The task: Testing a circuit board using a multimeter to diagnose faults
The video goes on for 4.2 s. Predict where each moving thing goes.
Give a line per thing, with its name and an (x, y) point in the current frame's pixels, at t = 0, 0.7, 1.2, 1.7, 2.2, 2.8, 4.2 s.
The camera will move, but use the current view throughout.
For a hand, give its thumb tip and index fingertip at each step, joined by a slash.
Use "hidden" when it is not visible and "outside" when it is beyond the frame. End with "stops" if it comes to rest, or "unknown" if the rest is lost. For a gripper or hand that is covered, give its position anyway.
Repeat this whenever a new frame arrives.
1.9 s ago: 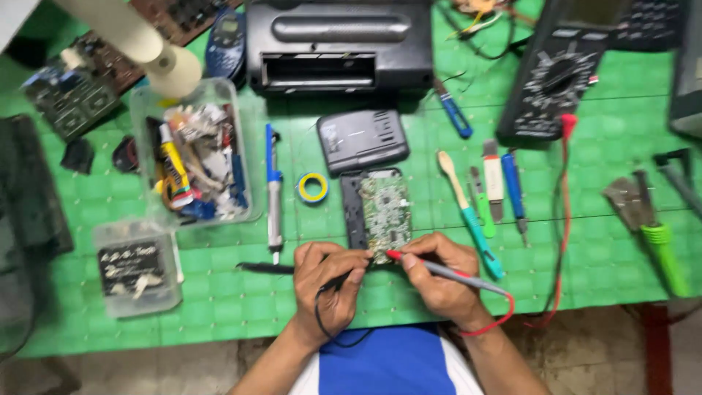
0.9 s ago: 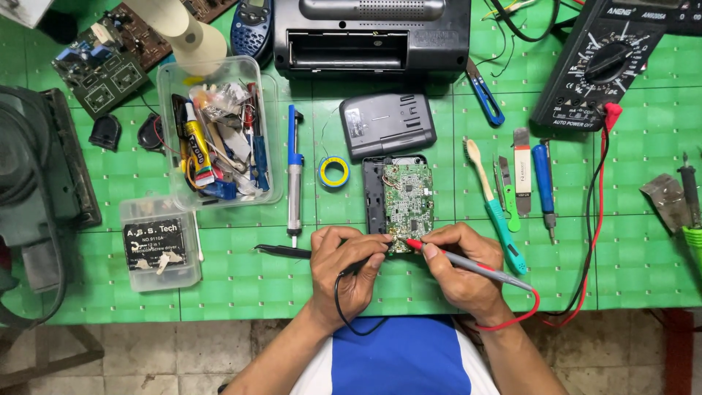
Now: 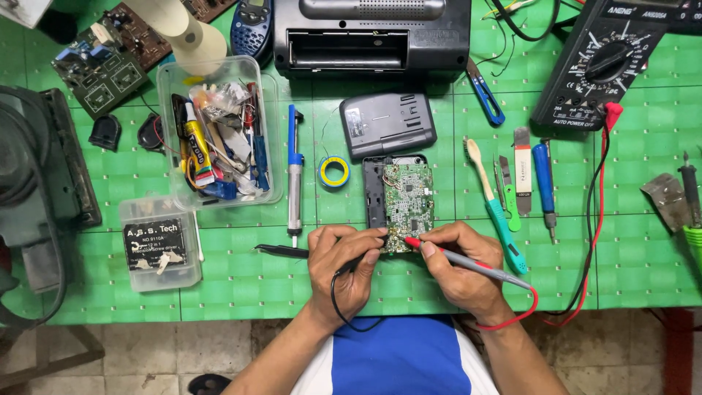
red and grey multimeter probe: (465, 261) (463, 263) (463, 261) (468, 260) (468, 260) (466, 262) (495, 280)
right hand: (425, 240)/(425, 239) (426, 245)/(424, 242) (427, 244)/(426, 241) (432, 240)/(433, 239) (432, 237)/(433, 237) (430, 242)/(427, 239) (462, 252)/(464, 248)

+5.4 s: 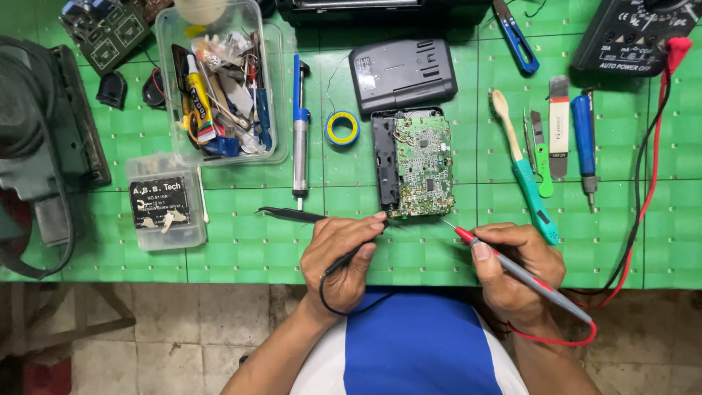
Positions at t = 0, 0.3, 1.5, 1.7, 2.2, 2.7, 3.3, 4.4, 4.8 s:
red and grey multimeter probe: (518, 272) (517, 270) (488, 266) stops
black multimeter probe: (347, 258) (349, 266) (384, 261) stops
left hand: (371, 243)/(380, 230) (377, 250)/(383, 231) (405, 244)/(409, 227) (407, 242)/(411, 224) (408, 239)/(412, 225) stops
right hand: (480, 244)/(485, 235) (480, 243)/(483, 234) (452, 237)/(458, 229) (451, 236)/(457, 228) stops

